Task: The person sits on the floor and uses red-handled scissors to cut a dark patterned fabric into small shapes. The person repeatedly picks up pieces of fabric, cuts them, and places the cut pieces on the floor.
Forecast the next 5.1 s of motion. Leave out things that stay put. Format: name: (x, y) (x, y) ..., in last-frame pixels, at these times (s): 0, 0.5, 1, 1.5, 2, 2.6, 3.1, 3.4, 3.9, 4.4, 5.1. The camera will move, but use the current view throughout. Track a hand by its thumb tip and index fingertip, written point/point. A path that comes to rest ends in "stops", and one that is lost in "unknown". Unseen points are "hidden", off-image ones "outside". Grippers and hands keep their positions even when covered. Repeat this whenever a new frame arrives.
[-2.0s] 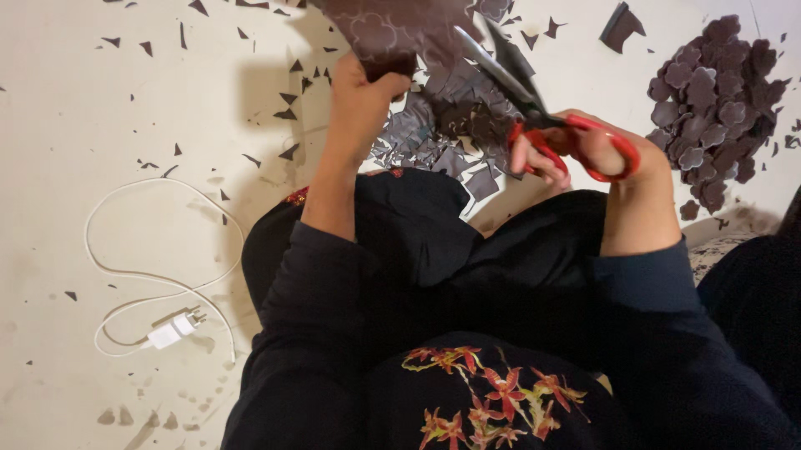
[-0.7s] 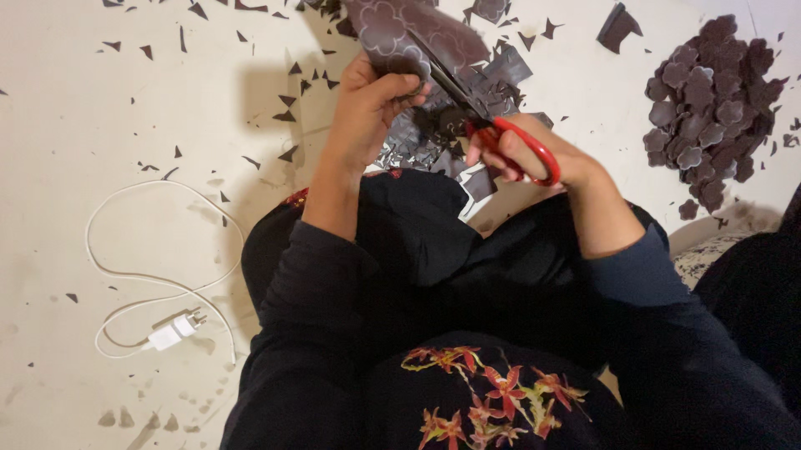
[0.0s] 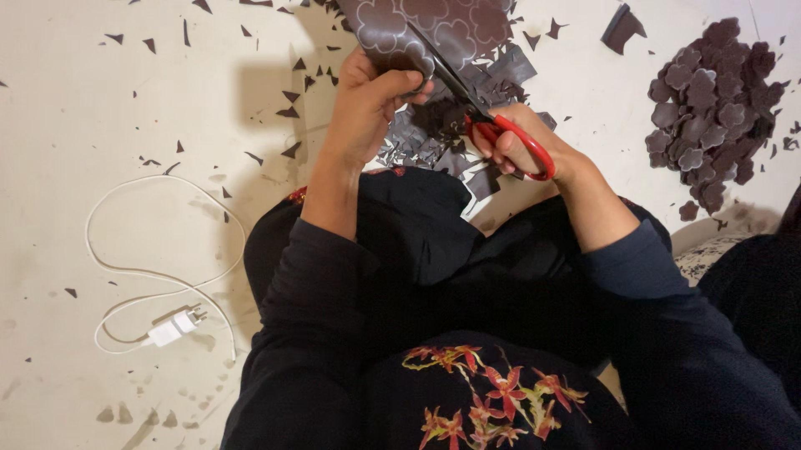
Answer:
red-handled scissors: (483, 115) (483, 111) (499, 109) (508, 110) (513, 117) (510, 124) (509, 123) (510, 123) (512, 124) (512, 116) (524, 96)
dark brown patterned fabric sheet: (423, 31) (426, 29) (439, 36) (434, 47) (433, 52) (435, 60) (436, 60) (437, 61) (438, 61) (413, 18) outside
left hand: (413, 74)/(409, 56) (402, 61)/(383, 31) (412, 55)/(402, 7) (416, 77)/(412, 14) (413, 87)/(421, 23) (418, 98)/(431, 38) (422, 98)/(432, 40) (422, 100)/(435, 42) (424, 105)/(439, 48) (433, 88)/(450, 34) (448, 63)/(465, 12)
right hand: (511, 141)/(498, 155) (498, 134)/(500, 151) (511, 134)/(504, 149) (526, 148)/(514, 149) (529, 154)/(535, 154) (528, 157)/(522, 163) (523, 153)/(512, 160) (524, 156)/(517, 162) (522, 154)/(516, 162) (520, 140)/(517, 149) (524, 116)/(524, 132)

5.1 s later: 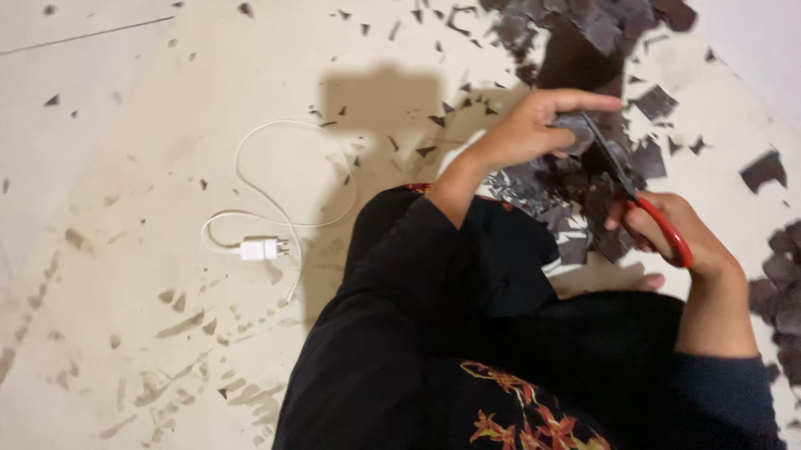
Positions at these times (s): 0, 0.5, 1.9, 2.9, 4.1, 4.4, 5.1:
red-handled scissors: (632, 196) (607, 209) (597, 212) (585, 210) (638, 169) (619, 170) (568, 180)
dark brown patterned fabric sheet: (581, 75) (568, 90) (575, 111) (589, 121) (651, 128) stops
small flower-shaped fabric piece: hidden hidden hidden hidden (560, 161) (563, 167) (543, 124)
left hand: (578, 139)/(616, 103) (544, 156)/(589, 121) (533, 165)/(581, 129) (527, 169)/(585, 127) (557, 180)/(573, 137) (563, 177)/(570, 165) (549, 130)/(543, 124)
right hand: (625, 213)/(617, 228) (600, 226)/(599, 243) (589, 233)/(587, 248) (582, 227)/(580, 252) (594, 181)/(594, 181) (580, 178)/(582, 185) (557, 193)/(543, 190)

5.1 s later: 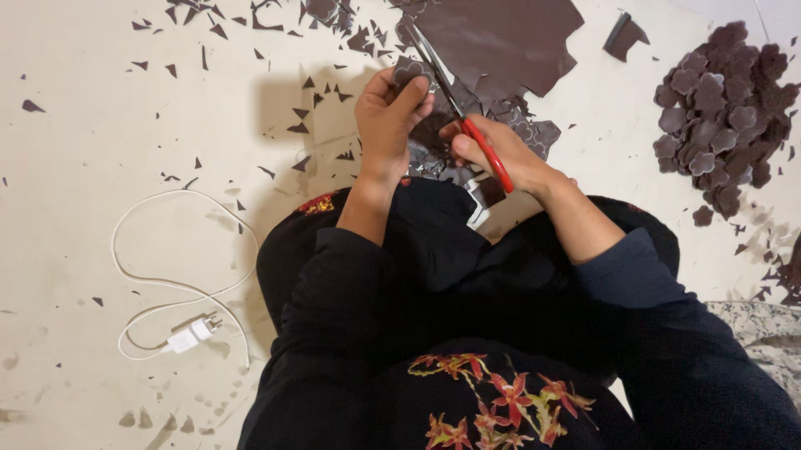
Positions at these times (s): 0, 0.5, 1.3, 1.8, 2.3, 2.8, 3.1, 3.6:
left hand: (421, 79)/(414, 76) (427, 83)/(418, 63) (424, 81)/(413, 63) (415, 77)/(414, 76) (425, 89)/(423, 96) stops
right hand: (454, 137)/(448, 137) (468, 139)/(447, 146) (467, 133)/(462, 163) (468, 139)/(456, 137) (466, 148)/(453, 146) (478, 143)/(473, 162) (470, 136)/(470, 164) (479, 134)/(465, 165)

